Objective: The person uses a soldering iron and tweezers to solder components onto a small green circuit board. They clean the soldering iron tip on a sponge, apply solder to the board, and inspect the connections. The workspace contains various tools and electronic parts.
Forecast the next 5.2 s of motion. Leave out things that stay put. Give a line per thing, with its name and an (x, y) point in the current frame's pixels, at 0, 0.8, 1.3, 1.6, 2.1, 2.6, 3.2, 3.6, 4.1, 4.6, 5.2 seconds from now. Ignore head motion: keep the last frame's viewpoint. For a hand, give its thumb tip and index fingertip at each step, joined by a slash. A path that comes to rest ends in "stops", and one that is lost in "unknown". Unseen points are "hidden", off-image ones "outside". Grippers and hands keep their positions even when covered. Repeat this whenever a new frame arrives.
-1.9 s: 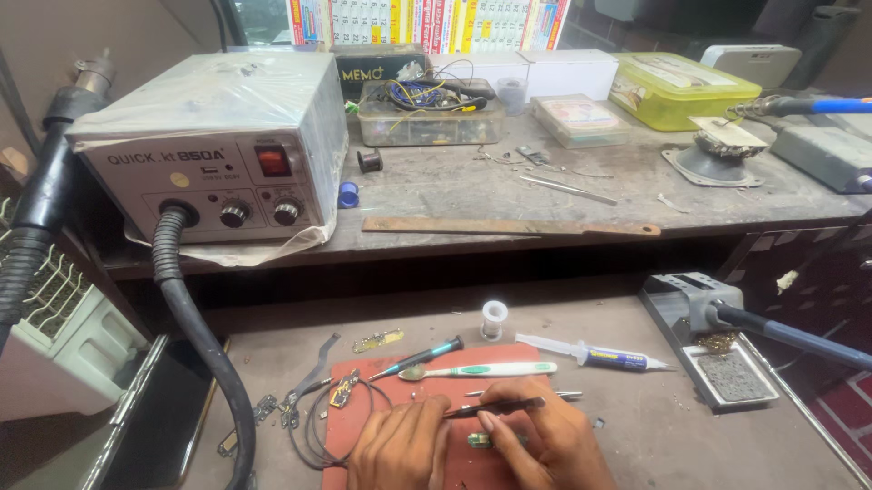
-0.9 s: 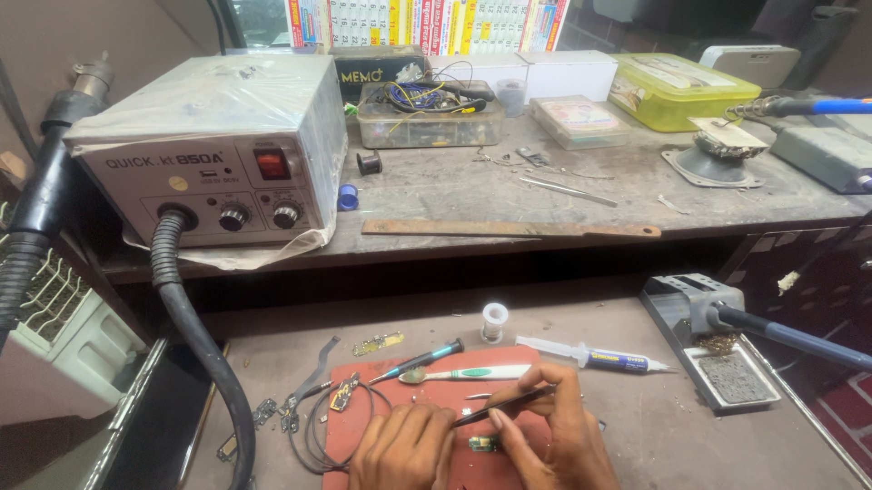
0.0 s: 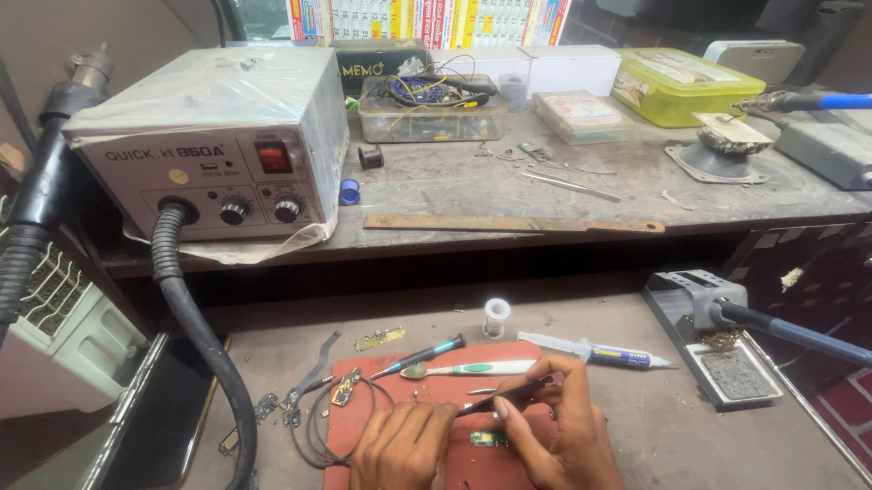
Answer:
small green circuit board: (493, 438) (493, 438) (493, 438) (493, 438) (493, 438) (493, 438) (502, 436) (490, 409) (463, 382) (450, 383) (456, 389)
metal tweezers: (507, 396) (507, 402) (509, 402) (508, 403) (536, 374) (556, 372) (563, 370) (568, 368) (573, 368) (555, 362) (545, 372)
left hand: (441, 419)/(448, 403) (441, 426)/(450, 402) (444, 425)/(449, 401) (446, 422)/(449, 401) (440, 426)/(445, 397) (466, 453)/(463, 429) (478, 445)/(475, 431) (468, 427)/(475, 409) (454, 402)/(455, 394) (440, 404)/(444, 399) (446, 407)/(449, 398)
right hand: (505, 403)/(529, 375) (495, 411)/(505, 391) (496, 412)/(508, 397) (495, 414)/(509, 396) (529, 381)/(541, 359) (549, 363)/(563, 358) (553, 362)/(565, 357) (557, 361)/(569, 358) (563, 363)/(572, 355) (553, 361)/(560, 347) (545, 385)/(546, 365)

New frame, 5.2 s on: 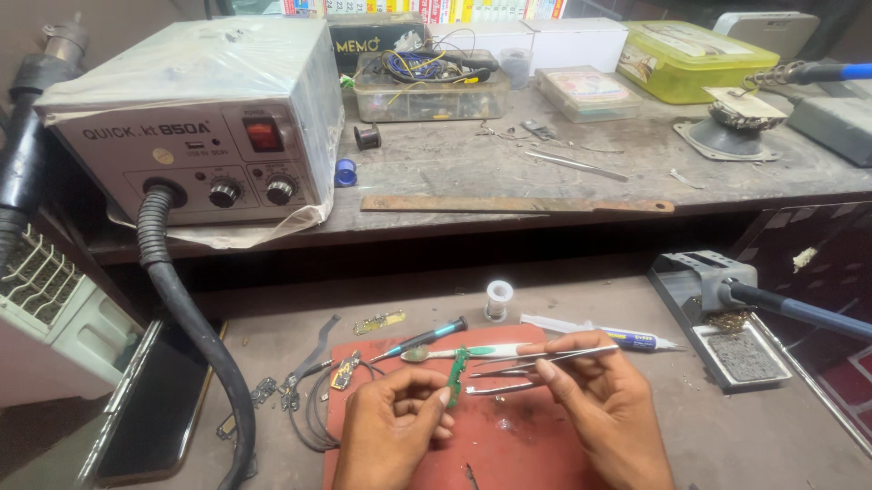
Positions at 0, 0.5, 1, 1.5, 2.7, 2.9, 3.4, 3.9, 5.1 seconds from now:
small green circuit board: (456, 376) (457, 377) (458, 382) (459, 381) (460, 381) (458, 382) (461, 382) (497, 388) (673, 394)
metal tweezers: (548, 358) (544, 372) (540, 373) (545, 369) (539, 374) (541, 374) (520, 400) (557, 441) (557, 441)
left hand: (446, 394)/(450, 384) (449, 394)/(450, 389) (448, 397)/(450, 388) (449, 396)/(453, 393) (451, 398)/(455, 385) (452, 394)/(452, 382) (453, 400)/(455, 376) (487, 402)/(493, 386) (626, 396)/(627, 381)
right hand: (547, 371)/(549, 351) (541, 381)/(546, 365) (538, 381)/(542, 369) (544, 380)/(549, 365) (540, 385)/(545, 371) (541, 376)/(553, 360) (523, 393)/(524, 388) (526, 393)/(522, 387) (640, 384)/(634, 382)

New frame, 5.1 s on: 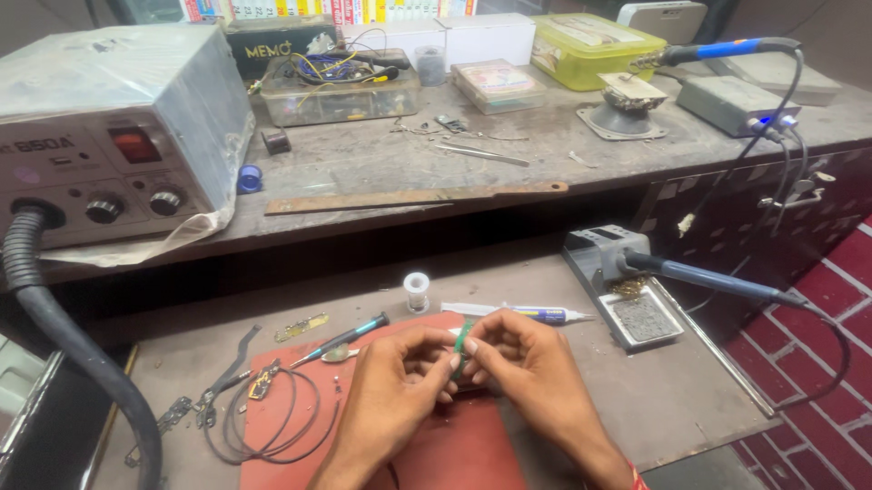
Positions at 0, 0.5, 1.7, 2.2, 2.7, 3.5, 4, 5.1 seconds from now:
small green circuit board: (462, 346) (497, 340) (598, 311) (580, 314) (555, 318) (513, 314) (574, 291) hidden
grey-blue soldering iron: (702, 278) (702, 278) (641, 281) (657, 286) (691, 292) (682, 292) (693, 300) (694, 311)
left hand: (454, 358)/(460, 344) (495, 348)/(499, 335) (597, 322)/(597, 282) (580, 330)/(579, 293) (556, 331)/(556, 286) (517, 327)/(513, 295) (582, 304)/(579, 272) (601, 298)/(616, 271)
right hand: (469, 346)/(468, 344) (506, 334)/(503, 333) (647, 272)/(663, 257) (664, 270)/(663, 264) (710, 276)/(696, 277) (702, 276)/(682, 286) (712, 280)/(699, 285) (711, 286)/(705, 286)

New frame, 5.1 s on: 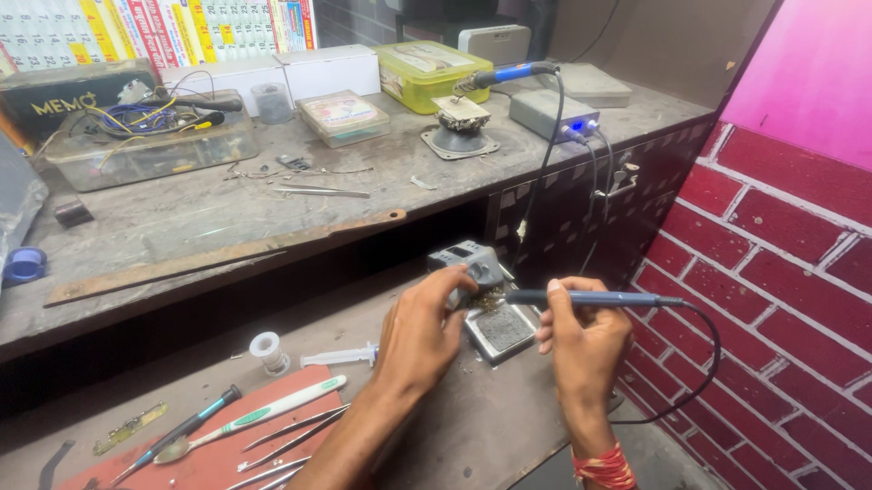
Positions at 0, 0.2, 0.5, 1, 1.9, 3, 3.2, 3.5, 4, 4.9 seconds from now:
grey-blue soldering iron: (576, 298) (570, 295) (572, 294) (563, 292) (563, 291) (571, 295) (582, 295) (561, 299) (570, 298) (609, 304)
left hand: (459, 314)/(468, 285) (463, 313)/(471, 284) (460, 313)/(469, 283) (461, 318)/(467, 291) (460, 317)/(473, 275) (458, 318)/(470, 292) (456, 319)/(471, 287) (460, 321)/(477, 278) (460, 320)/(475, 267) (456, 323)/(475, 275)
right hand: (554, 284)/(550, 285) (544, 285)/(544, 289) (543, 282)/(545, 289) (539, 283)/(541, 292) (542, 279)/(543, 296) (547, 280)/(545, 298) (564, 275)/(564, 295) (541, 286)/(540, 302) (549, 282)/(547, 300) (611, 279)/(597, 302)

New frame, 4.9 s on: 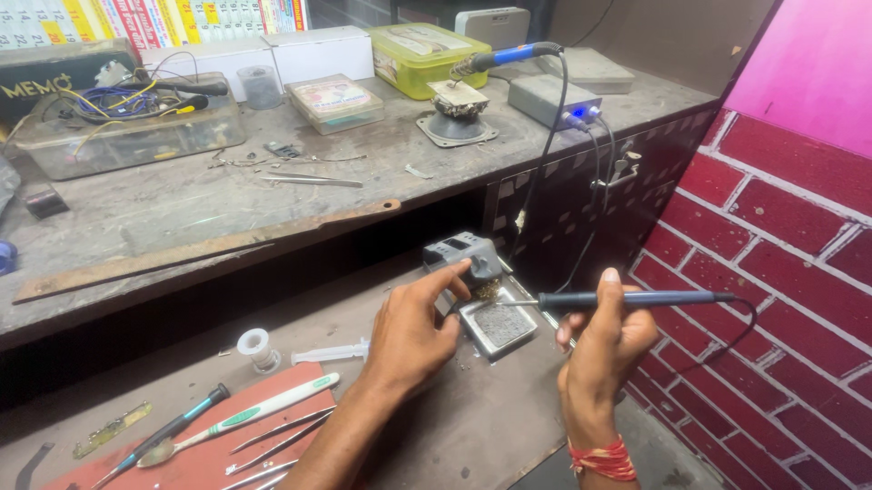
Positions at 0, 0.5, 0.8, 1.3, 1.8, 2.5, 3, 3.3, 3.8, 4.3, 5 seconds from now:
small green circuit board: hidden (446, 318) (402, 367) (304, 440) (246, 470) (228, 470) (219, 473) (214, 476) (214, 486) outside (216, 485)
grey-blue soldering iron: (610, 299) (603, 301) (564, 312) (439, 368) (367, 408) (354, 416) (343, 412) (333, 410) (337, 418) (347, 422) (348, 422)
left hand: (451, 319)/(472, 269) (452, 335)/(454, 308) (408, 381)/(418, 343) (290, 464)/(321, 395) outside/(255, 432) outside/(235, 441) outside/(224, 445) outside/(217, 454) outside/(213, 460) outside/(219, 465) outside/(213, 466)
right hand: (613, 273)/(598, 297) (597, 274)/(585, 297) (557, 283)/(549, 318) (428, 336)/(426, 372) (347, 380)/(355, 417) (333, 397)/(341, 406) (309, 408)/(324, 410) (299, 411)/(316, 410) (310, 414)/(324, 415) (318, 418)/(332, 419) (321, 416)/(335, 417)

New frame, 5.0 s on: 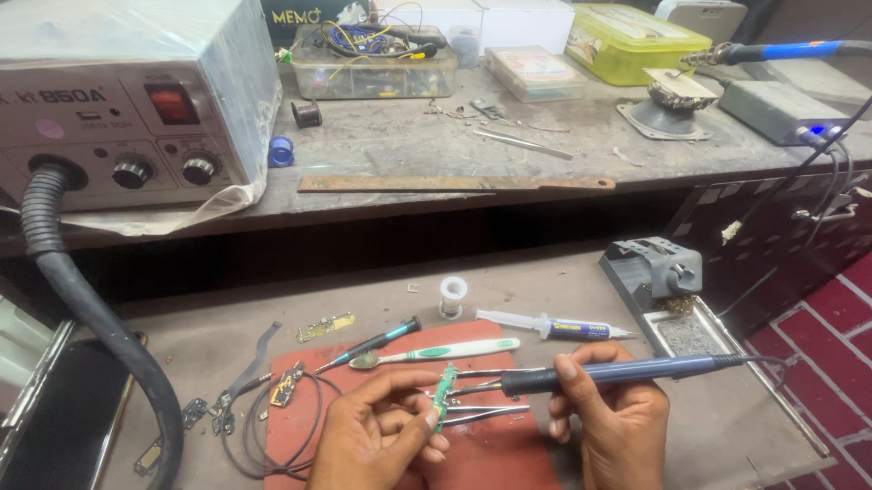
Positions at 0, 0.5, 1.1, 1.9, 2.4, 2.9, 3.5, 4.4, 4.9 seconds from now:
grey-blue soldering iron: (589, 374) (584, 378) (584, 392) (577, 398) stops
left hand: (431, 419)/(437, 377) (424, 406)/(429, 370) (421, 418)/(419, 384) (417, 422)/(415, 380) stops
right hand: (564, 361)/(570, 367) (557, 367)/(564, 372) (538, 389)/(555, 380) (530, 403)/(544, 385) stops

